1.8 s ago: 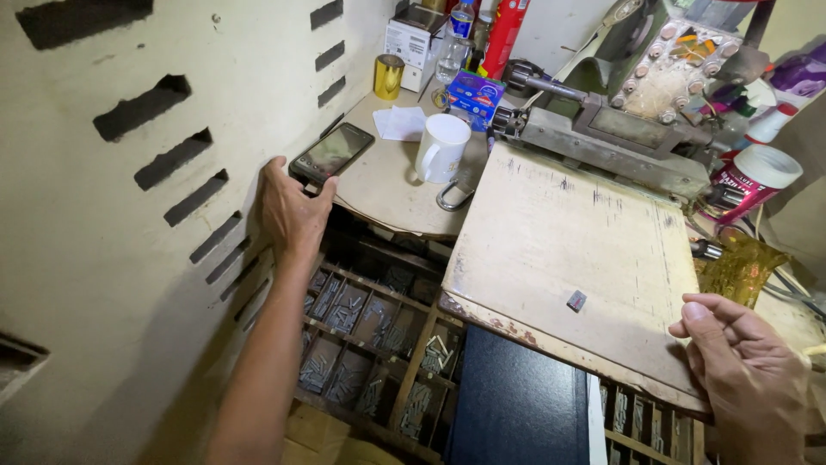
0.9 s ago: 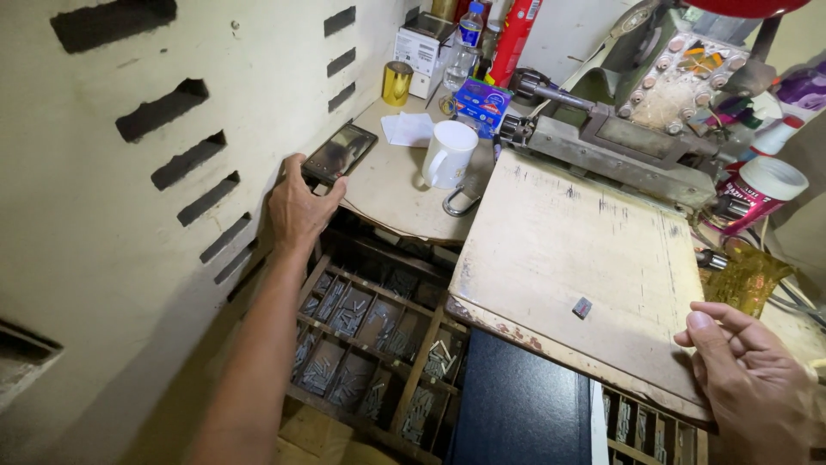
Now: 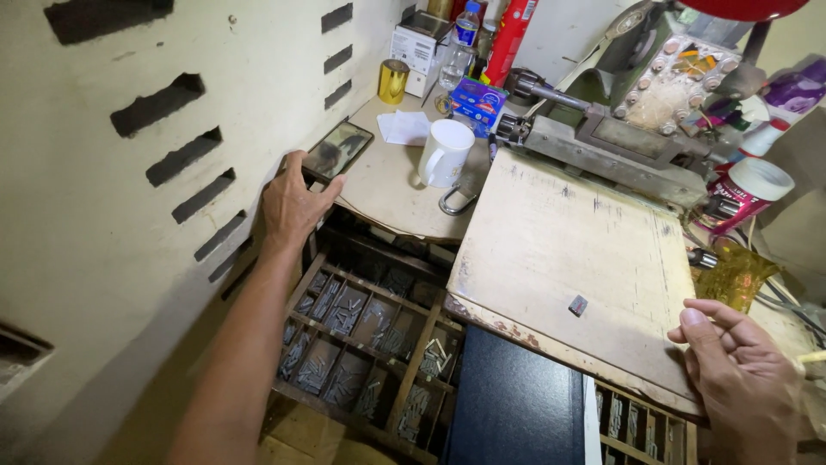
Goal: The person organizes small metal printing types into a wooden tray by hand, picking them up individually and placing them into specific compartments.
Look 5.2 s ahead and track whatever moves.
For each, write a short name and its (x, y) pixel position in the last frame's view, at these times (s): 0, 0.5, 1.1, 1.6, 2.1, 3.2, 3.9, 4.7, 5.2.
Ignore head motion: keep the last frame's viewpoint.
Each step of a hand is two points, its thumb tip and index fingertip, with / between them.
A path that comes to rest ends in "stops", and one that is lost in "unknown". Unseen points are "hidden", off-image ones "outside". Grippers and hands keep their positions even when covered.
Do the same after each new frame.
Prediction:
small block of metal type: (578, 305) (578, 305) (575, 308) (570, 315) (568, 326) stops
left hand: (341, 178)/(309, 159) (382, 208)/(378, 208) (533, 363)/(515, 303) (525, 357)/(512, 301) (323, 195)/(309, 169) (325, 183)/(321, 177) (326, 183)/(309, 163) (327, 186)/(316, 184) (329, 186)/(313, 150)
right hand: (689, 317)/(683, 306) (686, 321)/(677, 311) (564, 320)/(572, 275) (562, 331)/(562, 278) (624, 333)/(632, 290) (638, 336)/(636, 303) (643, 333)/(639, 303) stops

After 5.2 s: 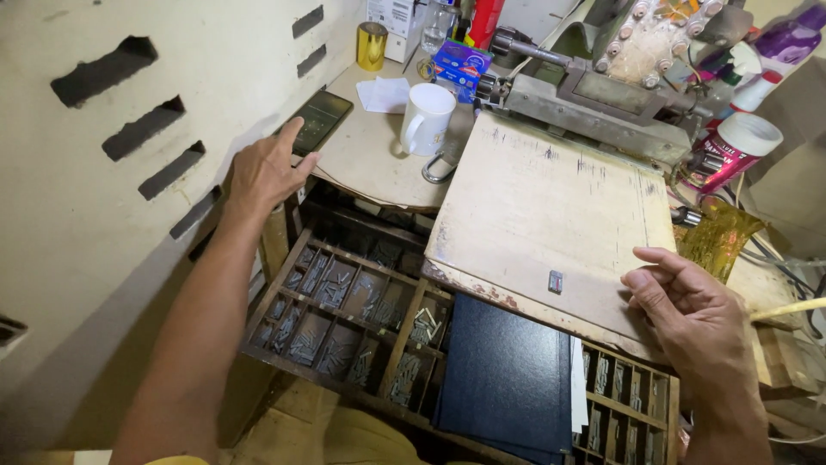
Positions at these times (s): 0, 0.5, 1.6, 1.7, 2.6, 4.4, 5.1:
left hand: (314, 157)/(296, 119) (292, 178)/(305, 132) (348, 121)/(329, 114) (332, 99)/(313, 123) (276, 157)/(270, 139) (394, 273)/(358, 292) (415, 353)/(412, 341)
right hand: (633, 286)/(630, 257) (632, 288)/(629, 260) (636, 292)/(632, 266) (640, 291)/(636, 266) (634, 284)/(632, 260) (671, 386)/(663, 391) (575, 442)/(579, 429)

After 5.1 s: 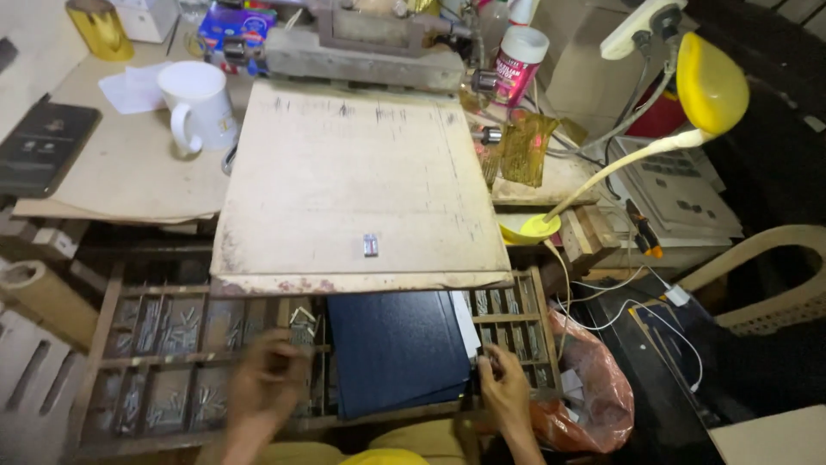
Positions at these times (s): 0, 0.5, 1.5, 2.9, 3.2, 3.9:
left hand: (296, 356)/(290, 345) (361, 361)/(331, 341) (314, 383)/(317, 367) (299, 444)/(304, 437) (222, 430)/(224, 419) (282, 389)/(286, 379)
right hand: (480, 361)/(482, 348) (469, 347)/(485, 330) (463, 294)/(467, 272) (415, 216)/(425, 230) (439, 357)/(442, 365) (411, 407)/(409, 402)

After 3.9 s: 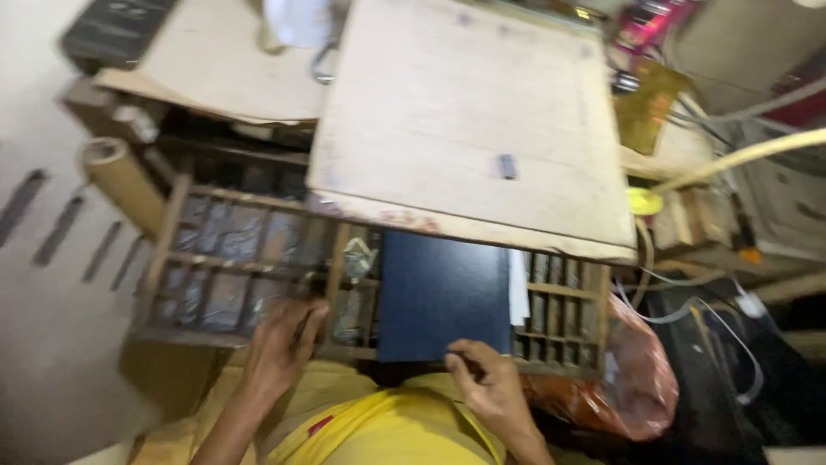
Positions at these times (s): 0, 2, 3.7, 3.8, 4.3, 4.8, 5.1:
thin metal type piece: hidden hidden (510, 354) (509, 349) (497, 377) (482, 380) (481, 381)
right hand: (450, 358)/(447, 354) (537, 314)/(536, 294) (525, 356)/(512, 354) (526, 353)/(514, 348) (517, 371)/(504, 368) (479, 381)/(469, 376) (478, 379)/(469, 374)

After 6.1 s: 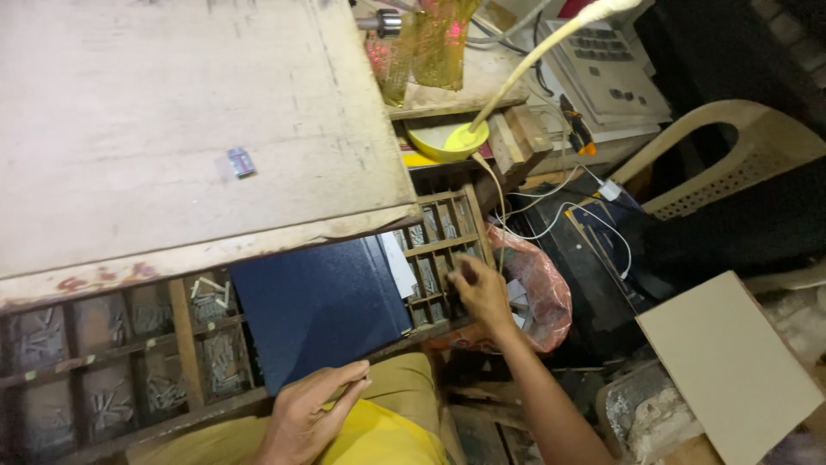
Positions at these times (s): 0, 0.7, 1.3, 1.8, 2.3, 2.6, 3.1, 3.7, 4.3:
thin metal type piece: hidden hidden (437, 303) (412, 336) (392, 350) (386, 349) (387, 351) (389, 360) (403, 350)
left hand: (366, 386)/(367, 366) (355, 386)/(355, 365) (353, 367)/(362, 350) (395, 355)/(391, 331) (385, 362)/(381, 340) (387, 361)/(379, 334) (387, 362)/(379, 335) (389, 365)/(386, 346) (403, 358)/(403, 345)
right hand: (453, 276)/(455, 259) (463, 274)/(461, 275) (443, 301)/(443, 298) (425, 336)/(419, 323) (412, 344)/(396, 344) (408, 352)/(393, 347) (408, 356)/(392, 350) (397, 367)/(392, 357) (456, 267)/(452, 263)

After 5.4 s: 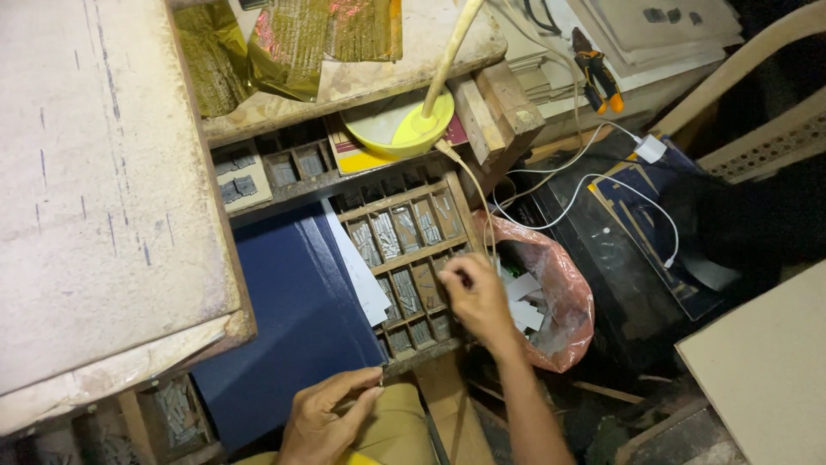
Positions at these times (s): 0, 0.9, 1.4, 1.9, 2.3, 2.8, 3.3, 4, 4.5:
thin metal type piece: hidden (455, 371) (417, 376) (371, 384) (371, 397) (371, 398) hidden hidden hidden
left hand: (377, 394)/(382, 375) (409, 397)/(409, 375) (396, 419)/(402, 395) (373, 393)/(364, 369) (373, 404)/(365, 381) (373, 406)/(367, 382) outside/(365, 443) outside (260, 434)/(269, 413)
right hand: (445, 277)/(444, 280) (469, 369)/(459, 362) (417, 388)/(409, 385) (409, 382)/(404, 379) (382, 407)/(375, 398) (380, 411)/(374, 400) (358, 375)/(355, 378) (406, 319)/(407, 310) (375, 369)/(366, 344)

